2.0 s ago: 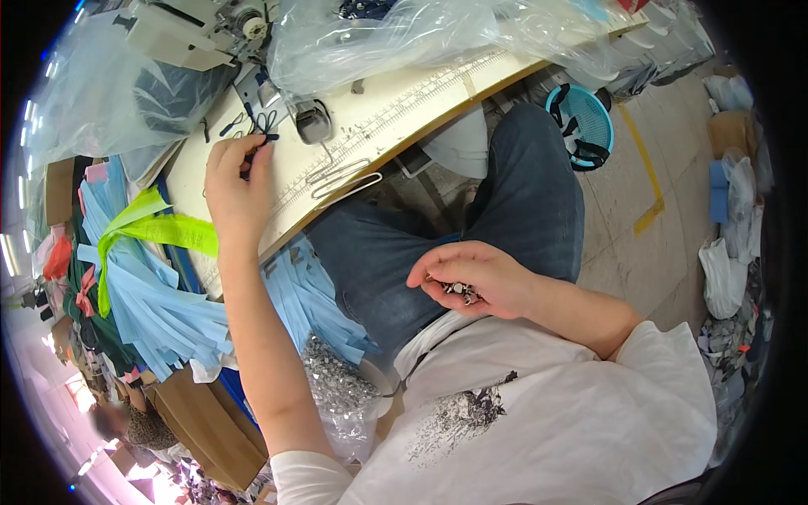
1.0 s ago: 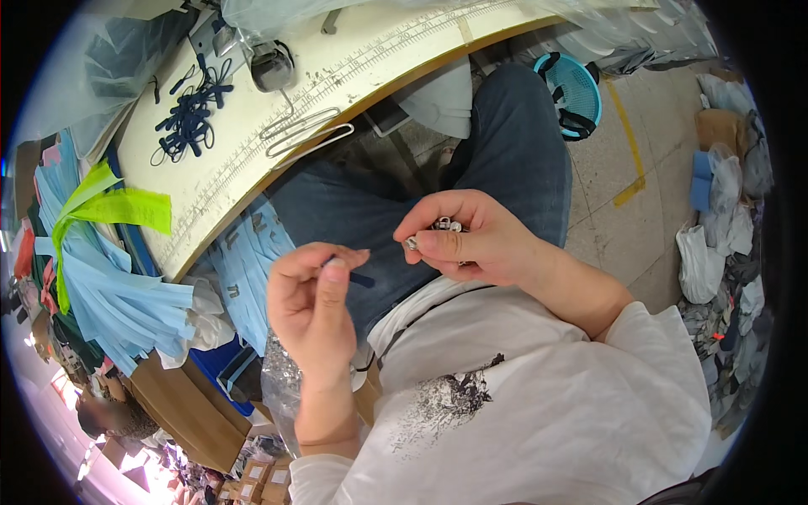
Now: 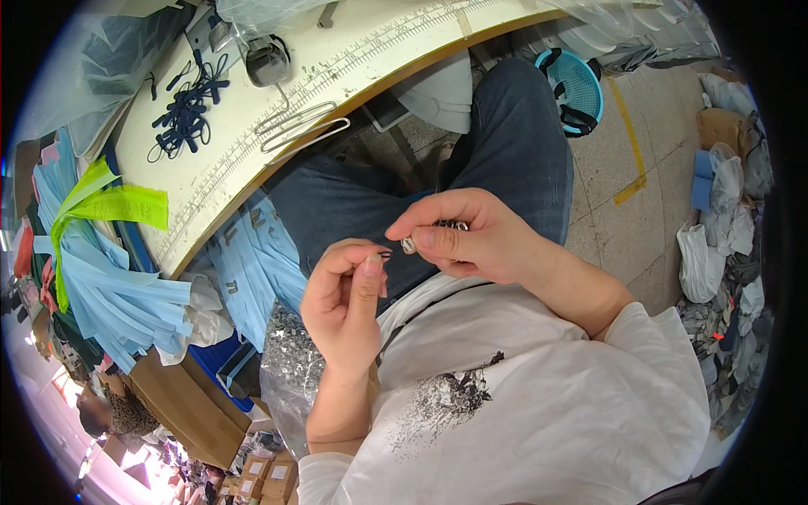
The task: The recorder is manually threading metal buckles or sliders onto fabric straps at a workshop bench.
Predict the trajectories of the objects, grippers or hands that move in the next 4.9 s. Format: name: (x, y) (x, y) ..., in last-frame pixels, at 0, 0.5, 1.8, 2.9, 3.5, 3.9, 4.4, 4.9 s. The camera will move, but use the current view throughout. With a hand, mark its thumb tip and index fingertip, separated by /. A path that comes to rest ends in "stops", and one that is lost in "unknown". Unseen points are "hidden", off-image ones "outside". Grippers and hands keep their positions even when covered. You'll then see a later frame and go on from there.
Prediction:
navy zipper pull cord: (383, 255) (390, 256) (397, 246) (395, 234) (396, 237) (400, 234) (402, 245) hidden
handful of metal sliders: (453, 229) (445, 229) (449, 217) (448, 220) (445, 227) (455, 214) (456, 251) (447, 248)
silver metal slider: (408, 245) (397, 249) (393, 252) hidden hidden (387, 244) (390, 278) hidden
left hand: (373, 262)/(372, 252) (385, 259)/(383, 254) (393, 254)/(382, 254) (391, 247)/(385, 234) (387, 246)/(379, 234) (393, 253)/(378, 241) (381, 290)/(381, 273) outside
right hand: (423, 236)/(400, 239) (410, 244)/(400, 240) (415, 232)/(408, 232) (412, 230)/(407, 231) (407, 240)/(402, 234) (420, 216)/(410, 225) (421, 201)/(410, 216) (423, 215)/(404, 235)

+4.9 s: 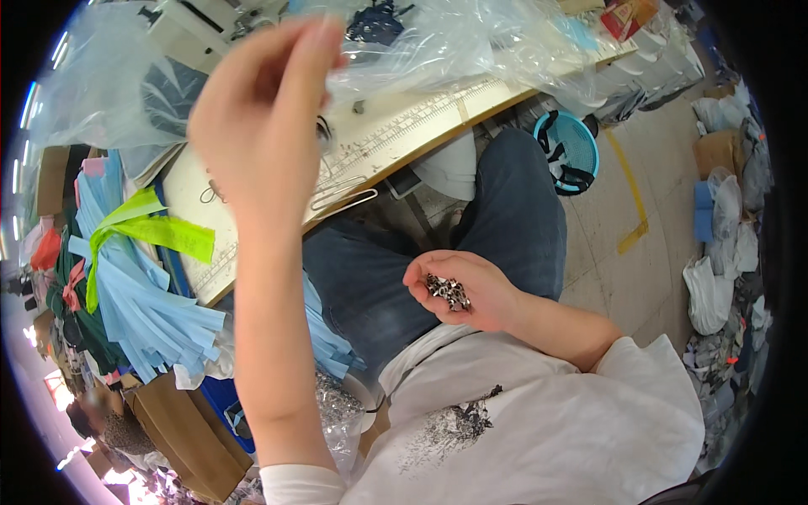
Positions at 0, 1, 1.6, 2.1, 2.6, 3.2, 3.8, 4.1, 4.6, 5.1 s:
navy zipper pull cord: hidden hidden (188, 171) (256, 283) (436, 357) (396, 310) (401, 282) (400, 280) (410, 287) (408, 289)
handful of metal sliders: (448, 292) (448, 310) (449, 308) (456, 291) (460, 286) (453, 278) (446, 271) stops
left hand: (327, 54)/(318, 41) (256, 161)/(246, 154) (177, 164)/(175, 156) (251, 261)/(245, 228) (435, 366)/(433, 349) (397, 319)/(397, 310) (399, 299)/(397, 279) (398, 290)/(396, 280) (408, 300)/(405, 296) (406, 303)/(403, 296)
right hand: (429, 266)/(413, 282) (416, 287)/(402, 308) (418, 286)/(402, 301) (427, 269)/(402, 277) (434, 263)/(409, 268) (434, 269)/(414, 273) (427, 276)/(412, 285) (424, 275)/(409, 286) (423, 276)/(408, 281) (422, 282)/(412, 284)

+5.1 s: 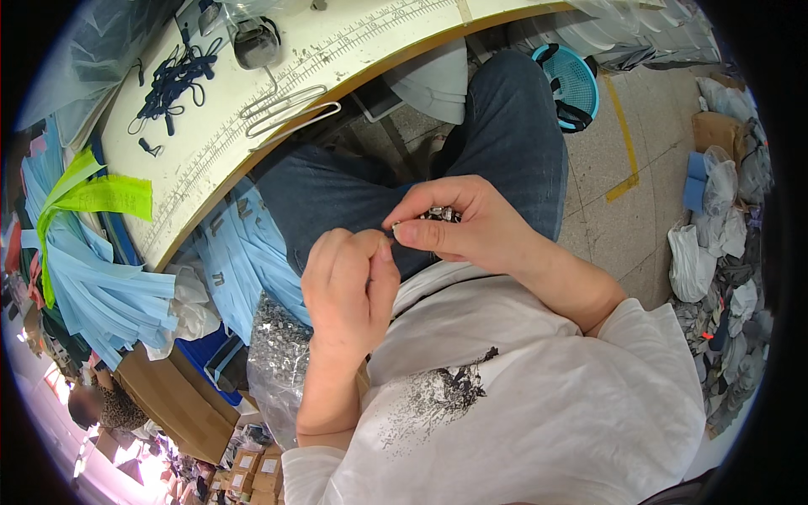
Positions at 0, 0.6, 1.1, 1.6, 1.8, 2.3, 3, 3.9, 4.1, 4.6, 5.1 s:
handful of metal sliders: (441, 215) (437, 212) (435, 216) (435, 215) (443, 230) (447, 240) (445, 208) (444, 206) (439, 208) (435, 210) (441, 206)
silver metal slider: (395, 229) (390, 224) (390, 226) (388, 225) (389, 223) (390, 243) (375, 236) hidden hidden hidden (381, 231)
left hand: (384, 252)/(381, 246) (380, 240)/(376, 231) (377, 237)/(371, 238) (383, 237)/(378, 229) (387, 232)/(371, 214) (387, 244)/(380, 233) (391, 247)/(375, 225) (385, 240)/(378, 226) (383, 237)/(374, 221) (386, 242)/(379, 232) (389, 241)/(371, 220)
right hand: (406, 229)/(392, 230) (403, 223)/(388, 229) (401, 229)/(386, 230) (400, 225)/(382, 227) (406, 217)/(386, 228) (409, 199)/(401, 220) (410, 203)/(397, 217) (408, 213)/(395, 217) (404, 218)/(394, 216) (400, 222)/(390, 218) (407, 211)/(399, 217)

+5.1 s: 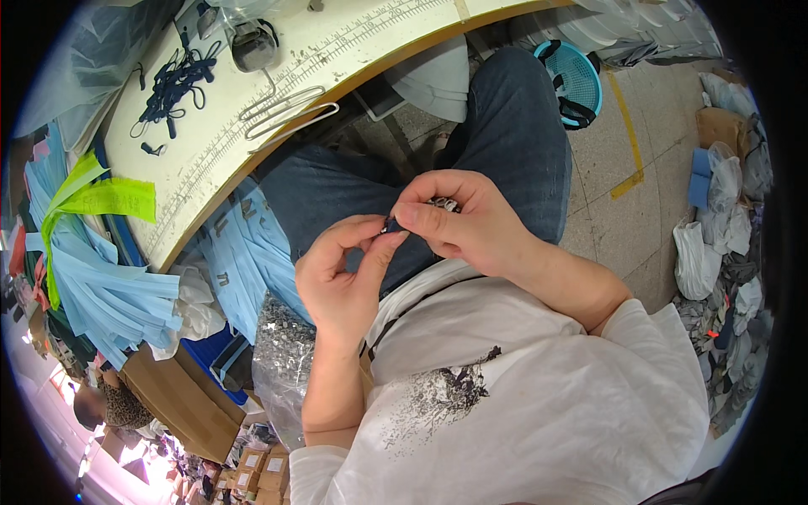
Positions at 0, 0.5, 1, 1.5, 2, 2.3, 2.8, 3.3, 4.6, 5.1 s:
navy zipper pull cord: hidden hidden hidden hidden (198, 103) (111, 200) (365, 245) (384, 242) (388, 235) (391, 239)
handful of metal sliders: (443, 205) (458, 230) (461, 219) (462, 224) (453, 243) (457, 231) (450, 213) (450, 218) (447, 219) (442, 215)
silver metal slider: (384, 230) (390, 257) (381, 238) hidden hidden hidden hidden hidden hidden hidden
silver metal slider: hidden hidden hidden hidden hidden (416, 205) (407, 218) (407, 231) (394, 231) (395, 242)
left hand: (392, 239)/(373, 219) (399, 267)/(385, 251) (385, 248)/(364, 227) unknown
right hand: (409, 210)/(401, 216) (427, 173)/(413, 190) (424, 174)/(412, 188) (443, 197)/(417, 209) (414, 211)/(401, 220) (426, 196)/(400, 201) (425, 211)/(405, 213) (422, 223)/(401, 221) (406, 234)/(394, 224) (406, 229)/(395, 234)

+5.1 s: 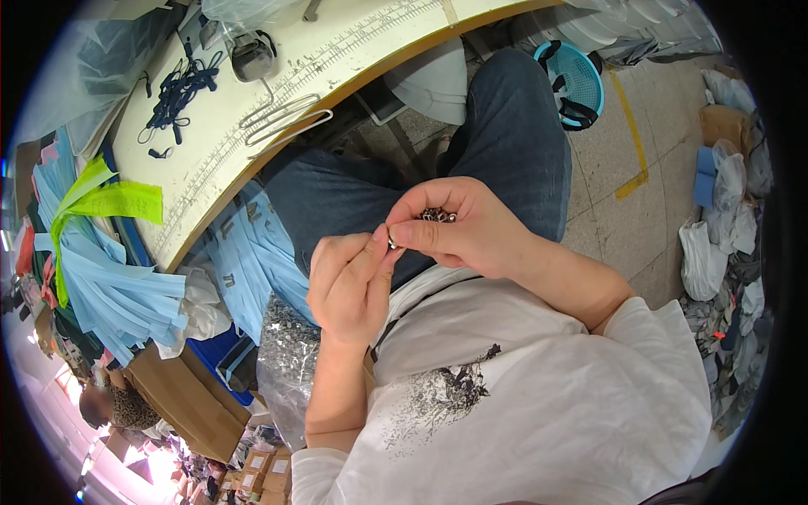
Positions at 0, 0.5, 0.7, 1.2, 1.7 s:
handful of metal sliders: (437, 216) (452, 240) (449, 245) (435, 215) (436, 221)
silver metal slider: (391, 242) (381, 245) (378, 254) hidden hidden
left hand: (395, 248)/(383, 232) (387, 250)/(371, 241) (388, 261)/(372, 246) (392, 255)/(382, 231) (386, 254)/(375, 234)
right hand: (401, 230)/(391, 234) (411, 202)/(409, 216) (410, 207)/(405, 221) (406, 219)/(404, 229) (405, 231)/(403, 231)

